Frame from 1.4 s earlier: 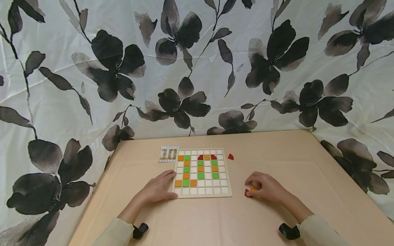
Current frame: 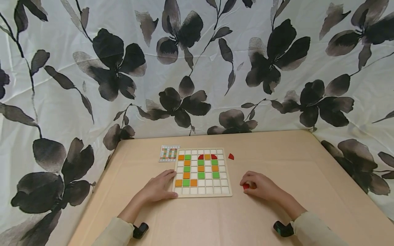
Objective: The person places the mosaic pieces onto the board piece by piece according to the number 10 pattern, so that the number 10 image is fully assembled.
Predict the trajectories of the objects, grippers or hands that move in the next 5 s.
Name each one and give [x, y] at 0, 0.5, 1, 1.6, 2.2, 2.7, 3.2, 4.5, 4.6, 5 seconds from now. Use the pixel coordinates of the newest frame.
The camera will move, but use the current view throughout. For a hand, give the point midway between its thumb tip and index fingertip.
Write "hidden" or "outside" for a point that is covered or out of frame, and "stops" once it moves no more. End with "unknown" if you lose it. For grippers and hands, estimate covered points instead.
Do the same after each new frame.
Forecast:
red quarter-circle mosaic tile: [246, 187] [245, 186] [241, 185] [226, 182] [218, 183] stops
right hand: [241, 191] [242, 190] [238, 189] [223, 187] [216, 185] [216, 184] [216, 184] [246, 188] [248, 189] [254, 193]

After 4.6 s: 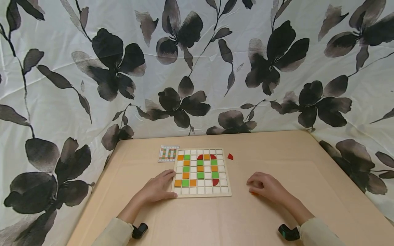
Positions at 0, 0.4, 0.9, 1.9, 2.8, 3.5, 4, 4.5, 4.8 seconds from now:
orange square mosaic tile: [253, 192] [253, 191] [252, 190] [230, 183] [210, 182] stops
right hand: [248, 189] [253, 193] [253, 193] [229, 186] [209, 185] [206, 184] [214, 176] [225, 169] [227, 166]

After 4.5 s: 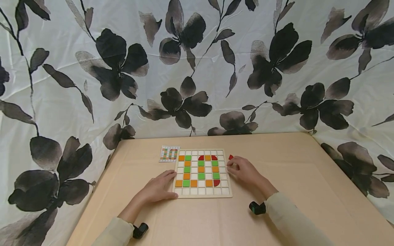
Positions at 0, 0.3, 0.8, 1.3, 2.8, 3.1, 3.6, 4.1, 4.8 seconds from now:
red quarter-circle mosaic tile: [231, 157] [231, 157] [231, 158] [231, 158] [230, 166] [230, 165] [229, 166] [220, 171] [206, 180]
right hand: [226, 170] [228, 166] [230, 161] [230, 159] [229, 167] [230, 168] [229, 169] [220, 175] [206, 183]

